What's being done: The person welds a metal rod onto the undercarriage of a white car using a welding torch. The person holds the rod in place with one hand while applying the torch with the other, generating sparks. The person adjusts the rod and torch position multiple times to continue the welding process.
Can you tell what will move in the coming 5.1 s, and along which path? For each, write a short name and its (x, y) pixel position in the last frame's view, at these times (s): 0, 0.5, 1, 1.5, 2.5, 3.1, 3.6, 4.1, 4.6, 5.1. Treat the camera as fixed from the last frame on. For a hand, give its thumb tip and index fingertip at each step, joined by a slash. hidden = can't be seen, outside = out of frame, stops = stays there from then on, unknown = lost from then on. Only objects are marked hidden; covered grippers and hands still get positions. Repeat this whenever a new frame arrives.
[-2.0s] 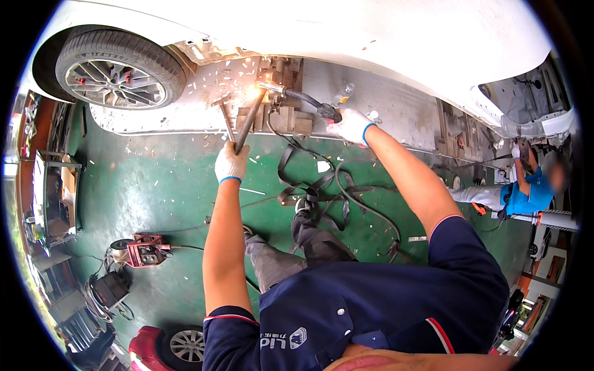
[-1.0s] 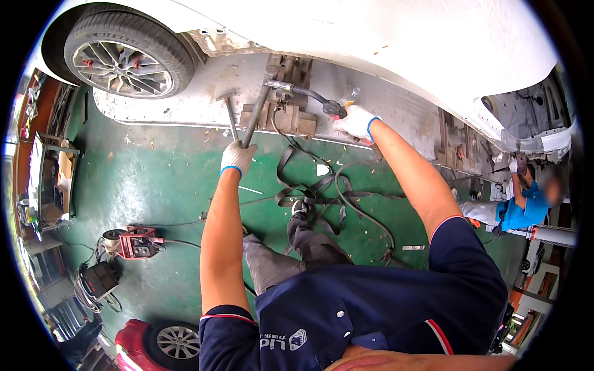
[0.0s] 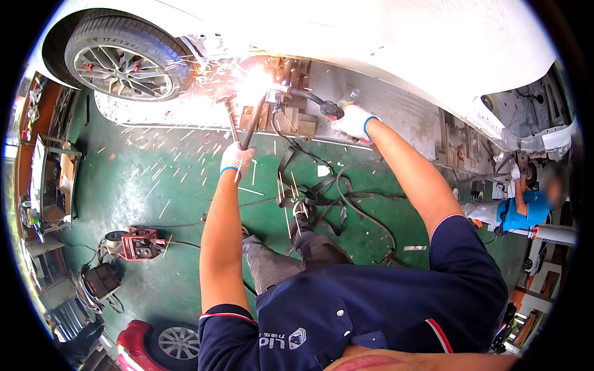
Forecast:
welding torch: (315, 98) (315, 99) (314, 96) (316, 97) (315, 101) (312, 102) (315, 107) (312, 108) (308, 112) (307, 112)
right hand: (332, 127)/(338, 127) (334, 127)/(340, 127) (334, 125)/(341, 127) (334, 125)/(338, 124) (332, 128)/(335, 124) (330, 128)/(334, 124) (332, 133)/(335, 132) (328, 134)/(330, 132) (325, 135)/(329, 133) (323, 136)/(329, 133)

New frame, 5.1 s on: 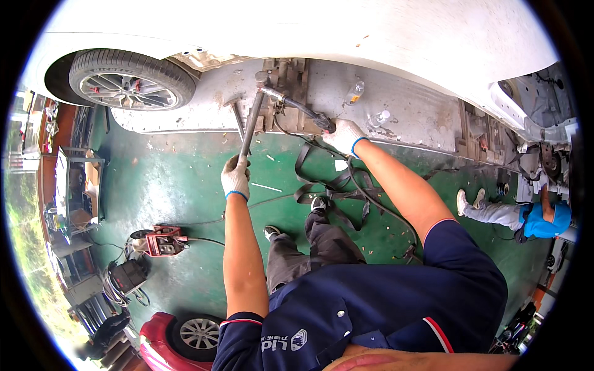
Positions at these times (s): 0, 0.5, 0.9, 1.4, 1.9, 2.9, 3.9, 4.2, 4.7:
heavy block-head hammer with steel rod handle: (253, 116) (252, 118) (253, 117) (252, 115) (249, 120) (252, 120) (243, 138) (237, 145) (205, 141)
welding torch: (307, 111) (306, 112) (309, 113) (309, 111) (308, 113) (352, 153) (361, 169) (363, 179) (349, 182)
left hand: (243, 155)/(243, 155) (242, 155)/(243, 156) (242, 156)/(242, 157) (242, 156)/(243, 158) (241, 157)/(242, 157) (249, 164)/(243, 160) (261, 166)/(258, 174) (251, 184)/(250, 195) (226, 198)/(225, 205)
right hand: (325, 135)/(332, 130) (324, 135)/(331, 130) (325, 138)/(334, 135) (323, 137)/(332, 138) (323, 138)/(333, 140) (364, 183)/(368, 179) (369, 206)/(375, 198) (366, 215)/(372, 209) (355, 220)/(362, 214)

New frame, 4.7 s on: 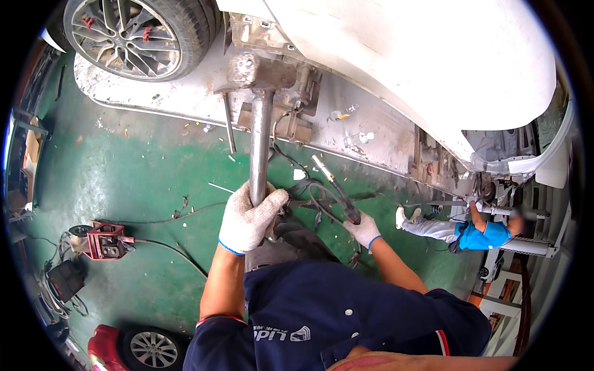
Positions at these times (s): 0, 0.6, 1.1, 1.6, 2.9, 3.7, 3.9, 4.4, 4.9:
heavy block-head hammer with steel rod handle: (262, 125) (270, 113) (274, 112) (276, 108) (275, 112) (267, 121) (268, 119) (268, 118) (264, 121)
welding torch: (339, 190) (334, 170) (326, 124) (328, 111) (331, 106) (324, 116) stops
left hand: (283, 193)/(273, 201) (275, 145)/(263, 153) (278, 143)/(260, 150) (279, 141)/(263, 147) (274, 144)/(257, 143) (256, 153)/(246, 146) stops
right hand: (346, 223)/(349, 219) (345, 201)/(349, 196) (343, 157)/(345, 154) (350, 141)/(352, 135) (354, 136)/(356, 131) (344, 144)/(344, 139) stops

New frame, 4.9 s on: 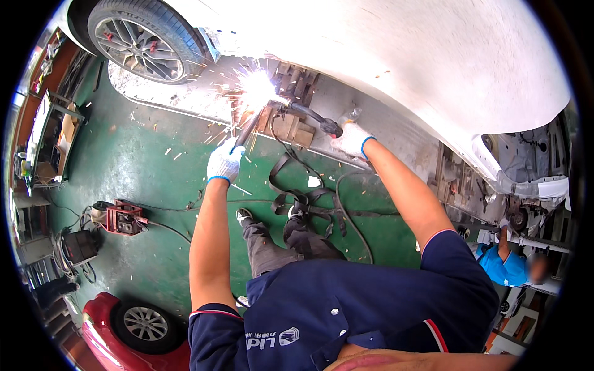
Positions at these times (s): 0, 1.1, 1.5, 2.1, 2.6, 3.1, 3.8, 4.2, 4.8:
welding torch: (311, 113) (307, 117) (309, 115) (311, 118) (305, 120) (302, 119) (303, 119) (302, 123) (298, 124)
left hand: (242, 147)/(234, 140) (236, 141)/(231, 138) (237, 141)/(236, 141) (234, 142)/(230, 138) (232, 141)/(229, 139) stops
right hand: (333, 144)/(338, 140) (324, 147)/(326, 146) (328, 144)/(329, 143) (326, 151)/(328, 148) (320, 149)/(323, 146) (319, 149)/(321, 146) (318, 150)/(321, 149) (317, 155)/(321, 153) (312, 154)/(315, 154)

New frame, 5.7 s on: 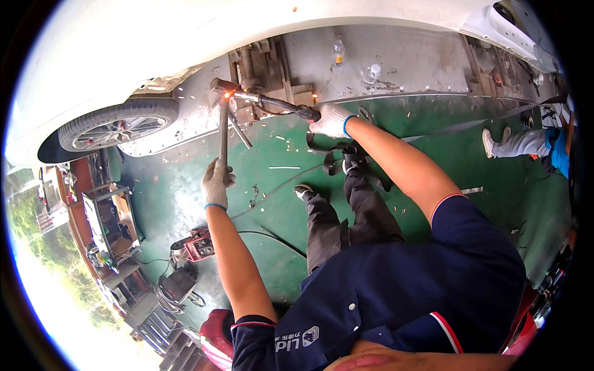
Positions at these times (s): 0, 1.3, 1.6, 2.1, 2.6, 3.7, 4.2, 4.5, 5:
heavy block-head hammer with steel rod handle: (224, 125) (223, 130) (223, 126) (222, 128) (222, 126) (221, 126) (222, 125) (224, 120) (255, 105)
welding torch: (280, 104) (277, 108) (277, 104) (277, 110) (276, 110) (274, 110) (317, 146) (335, 149) (354, 171)
left hand: (218, 160)/(222, 159) (219, 173)/(218, 167) (219, 172)/(217, 167) (218, 174)/(216, 167) (218, 173)/(216, 168) (217, 173)/(214, 167) (218, 167)/(218, 165) (229, 160)/(232, 164) (280, 137)/(276, 144)
right hand: (312, 129)/(318, 124) (303, 130)/(311, 131) (303, 130)/(309, 126) (303, 135)/(308, 131) (300, 135)/(304, 131) (303, 136)/(304, 131) (347, 163)/(346, 157) (364, 169)/(363, 158) (369, 209)/(376, 199)

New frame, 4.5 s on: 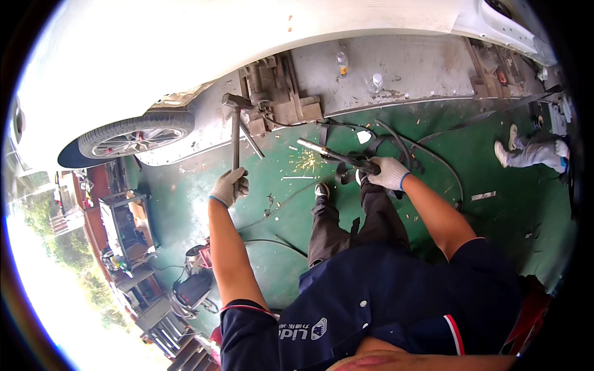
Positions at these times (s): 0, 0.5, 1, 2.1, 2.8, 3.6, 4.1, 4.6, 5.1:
heavy block-head hammer with steel rod handle: (236, 133) (258, 123) (239, 141) (206, 187) (213, 140) (209, 134) stops
welding torch: (342, 158) (361, 179) (364, 192) (352, 189) (347, 218) (351, 228) (371, 217) (370, 187) (378, 166)
slim cross-peen hammer: (247, 134) (247, 134) (247, 134) (247, 134) (247, 134) (256, 127) (244, 132) (248, 175) (246, 171)
left hand: (241, 170)/(245, 174) (290, 148)/(286, 154) (268, 168)/(268, 169) (208, 183)/(201, 190) (223, 156)/(221, 159) (271, 143)/(274, 149) (253, 139)/(256, 145) (268, 208)/(270, 211) (264, 221)/(258, 224)
right hand: (370, 177)/(369, 165) (375, 215)/(383, 205) (372, 228)/(377, 219) (369, 223)/(378, 215) (361, 246)/(370, 236) (363, 255)/(370, 243) (375, 248)/(383, 238) (388, 215)/(392, 204) (402, 188)/(403, 174)

